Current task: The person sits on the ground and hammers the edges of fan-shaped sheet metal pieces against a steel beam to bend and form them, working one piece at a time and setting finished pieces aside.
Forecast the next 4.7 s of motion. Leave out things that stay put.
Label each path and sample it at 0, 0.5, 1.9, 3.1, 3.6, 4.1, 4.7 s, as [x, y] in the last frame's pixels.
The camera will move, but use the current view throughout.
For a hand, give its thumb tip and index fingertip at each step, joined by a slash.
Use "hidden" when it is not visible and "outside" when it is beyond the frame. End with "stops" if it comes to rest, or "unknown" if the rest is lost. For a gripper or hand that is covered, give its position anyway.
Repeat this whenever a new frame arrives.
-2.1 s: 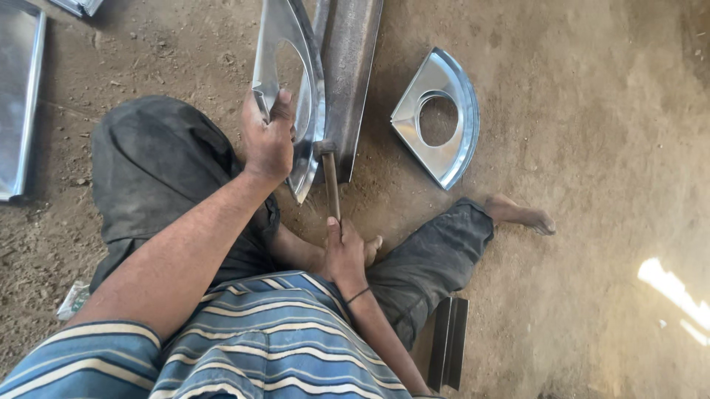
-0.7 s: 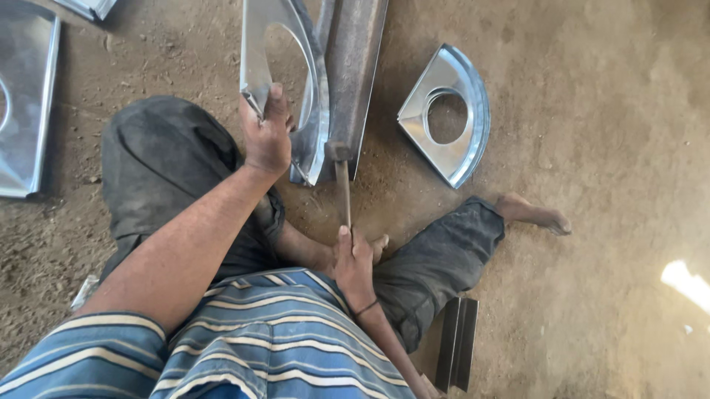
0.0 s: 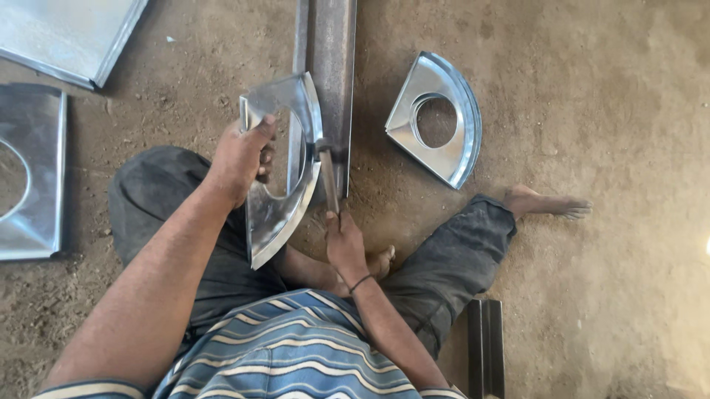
wooden-handled hammer: [330, 186] [328, 174] [372, 235] [393, 237] [346, 226] [370, 231] [379, 236]
fan-shaped metal piece with round hole: [282, 161] [268, 178] [266, 128] [296, 90] [322, 85] [326, 90] [428, 112]
left hand: [271, 115]/[271, 137] [266, 119]/[263, 145] [186, 118]/[214, 107] [211, 81]/[245, 75] [244, 86]/[273, 74] [253, 83]/[286, 82] [390, 107]/[406, 111]
right hand: [331, 213]/[333, 224] [328, 198]/[332, 208] [360, 239]/[360, 249] [382, 260]/[362, 266] [345, 257]/[335, 273] [365, 259]/[351, 274] [369, 237]/[364, 250]

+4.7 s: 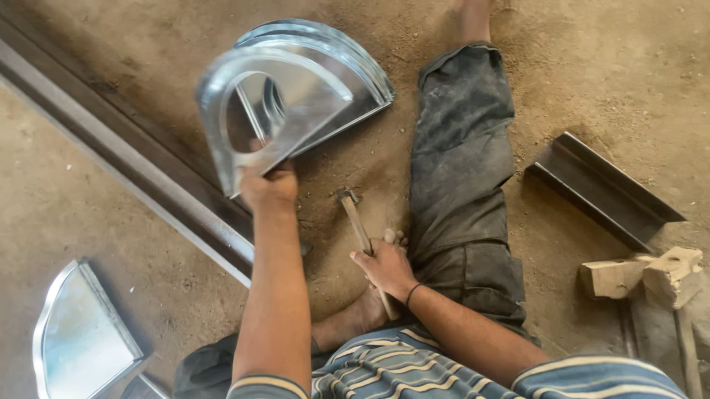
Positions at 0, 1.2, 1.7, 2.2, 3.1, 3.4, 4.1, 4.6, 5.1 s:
wooden-handled hammer: [363, 238] [372, 217] [378, 210] [361, 192] [361, 224] [324, 251] [311, 267] [300, 268] [288, 258]
fan-shaped metal piece with round hole: [266, 111] [291, 99] stops
fan-shaped metal piece with round hole: [144, 389] [144, 389] outside outside [212, 262] [149, 269] [156, 276] [161, 275] [180, 277]
left hand: [238, 159]/[252, 138] outside outside outside [145, 287]/[168, 288] [130, 315]/[159, 296] [123, 335]/[160, 309] [126, 331]/[167, 308] [144, 324]/[180, 315]
right hand: [353, 253]/[365, 261] [364, 233]/[370, 236] [365, 225]/[372, 226] [346, 225]/[354, 227] [354, 240]/[366, 244] [346, 293]/[352, 287] [328, 288]/[342, 295] [314, 284]/[327, 287] [308, 281]/[325, 285]

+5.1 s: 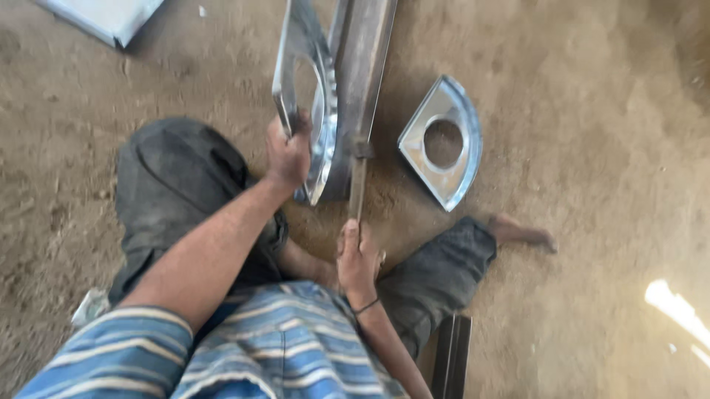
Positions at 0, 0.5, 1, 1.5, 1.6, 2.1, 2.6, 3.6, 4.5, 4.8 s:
wooden-handled hammer: [357, 194] [346, 198] [358, 184] [350, 188] [345, 184] [369, 183] [345, 185] [342, 189] [352, 182] [353, 182]
fan-shaped metal piece with round hole: [307, 98] [308, 108] [313, 123] [312, 126] [314, 130] [314, 142] [306, 156] [292, 174] [279, 190] [274, 196]
left hand: [312, 98]/[308, 123] [307, 110]/[309, 132] [312, 114]/[311, 139] [309, 117]/[309, 143] [312, 119]/[307, 145] [316, 120]/[308, 146] [317, 129]/[305, 156] [310, 135]/[298, 165] [300, 151]/[284, 178] [298, 155]/[285, 180]
right hand: [349, 221]/[341, 233] [345, 221]/[339, 231] [348, 214]/[340, 224] [343, 210]/[339, 215] [342, 212]/[337, 222] [357, 209]/[347, 215] [345, 208]/[341, 220] [343, 206]/[338, 217] [343, 205]/[341, 208] [346, 204]/[340, 209]

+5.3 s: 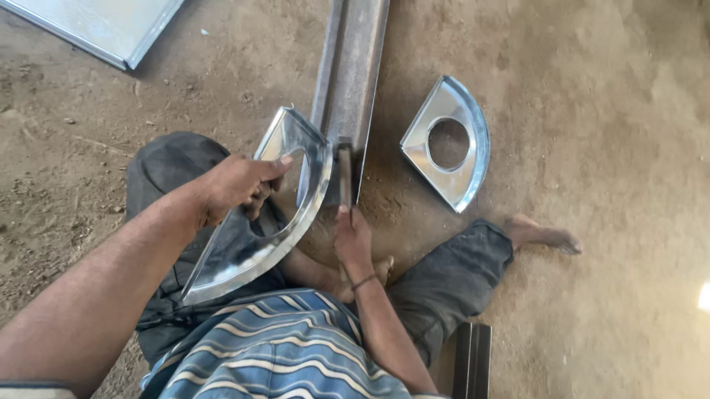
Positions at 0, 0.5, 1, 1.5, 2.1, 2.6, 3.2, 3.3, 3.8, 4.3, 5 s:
wooden-handled hammer: [345, 186] [340, 190] [350, 192] [339, 198] [343, 197] [357, 189] [355, 197] [353, 199] [350, 200] [346, 208] [341, 210]
fan-shaped metal piece with round hole: [270, 205] [267, 208] [270, 212] [290, 183] [295, 199] [299, 196] [302, 187] [303, 183] [307, 175] [310, 160] [311, 143]
left hand: [286, 159]/[274, 191] [286, 163]/[275, 195] [287, 170]/[281, 200] [278, 171]/[273, 189] [292, 165]/[287, 187] [304, 160]/[299, 185] [312, 158]/[300, 183] [313, 155]/[299, 185] [318, 152]/[305, 174] [315, 149]/[307, 176] [312, 150]/[309, 168]
right hand: [343, 208]/[340, 222] [338, 208]/[338, 218] [343, 217]/[337, 229] [334, 219]/[335, 234] [341, 217]/[338, 230] [354, 213]/[347, 224] [350, 223]/[345, 236] [349, 226]/[347, 234] [347, 225]/[343, 241] [347, 231]/[345, 240] [343, 235]/[344, 244]

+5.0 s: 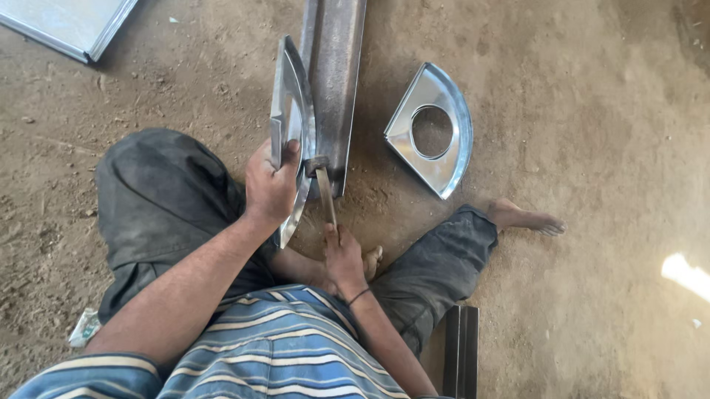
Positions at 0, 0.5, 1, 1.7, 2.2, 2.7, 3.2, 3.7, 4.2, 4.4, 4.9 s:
wooden-handled hammer: [327, 203] [341, 203] [330, 204] [336, 208] [335, 213] [344, 209] [330, 219] [329, 227] [338, 202] [331, 200] [344, 193]
fan-shaped metal piece with round hole: [293, 135] [289, 132] [284, 116] [273, 109] [269, 101] [268, 103] [269, 93] [270, 94] [277, 118] [282, 124] [288, 141]
left hand: [294, 143]/[292, 161] [290, 141]/[291, 156] [285, 133]/[288, 149] [269, 117]/[277, 134] [258, 114]/[273, 136] [258, 109]/[269, 128] [262, 105]/[276, 132] [271, 112]/[278, 132] [274, 131]/[275, 148] [274, 129]/[280, 146] [278, 133]/[281, 151]
right hand: [331, 228]/[332, 237] [337, 225]/[335, 236] [332, 230]/[332, 243] [335, 232]/[332, 246] [336, 238]/[336, 250] [341, 238]/[337, 252] [335, 244]/[335, 254] [333, 249]/[335, 259] [339, 226]/[333, 240] [336, 222]/[331, 236] [338, 213]/[331, 229]

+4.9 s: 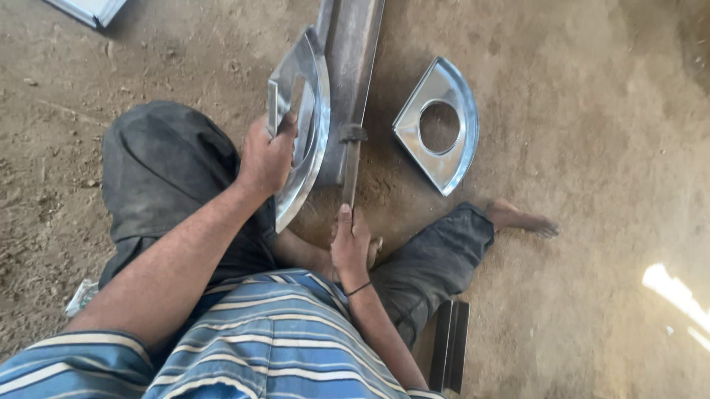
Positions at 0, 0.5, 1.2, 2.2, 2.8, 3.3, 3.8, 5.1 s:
wooden-handled hammer: [351, 181] [334, 176] [342, 166] [341, 166] [384, 213] [350, 223] [364, 222] [370, 223]
fan-shaped metal piece with round hole: [301, 124] [299, 136] [294, 155] [258, 182] [308, 79] [312, 86] [315, 92] [456, 138]
left hand: [292, 114]/[292, 133] [301, 113]/[298, 136] [312, 122]/[299, 142] [267, 136]/[260, 162] [284, 88]/[295, 87] [279, 84]/[294, 95] [279, 92]/[301, 98] [304, 70]/[315, 67]
right hand: [344, 201]/[335, 216] [335, 197]/[332, 207] [336, 188]/[330, 204] [333, 185]/[330, 197] [370, 219]/[370, 227] [344, 231]/[347, 236] [352, 230]/[353, 233] [363, 214]/[363, 218]

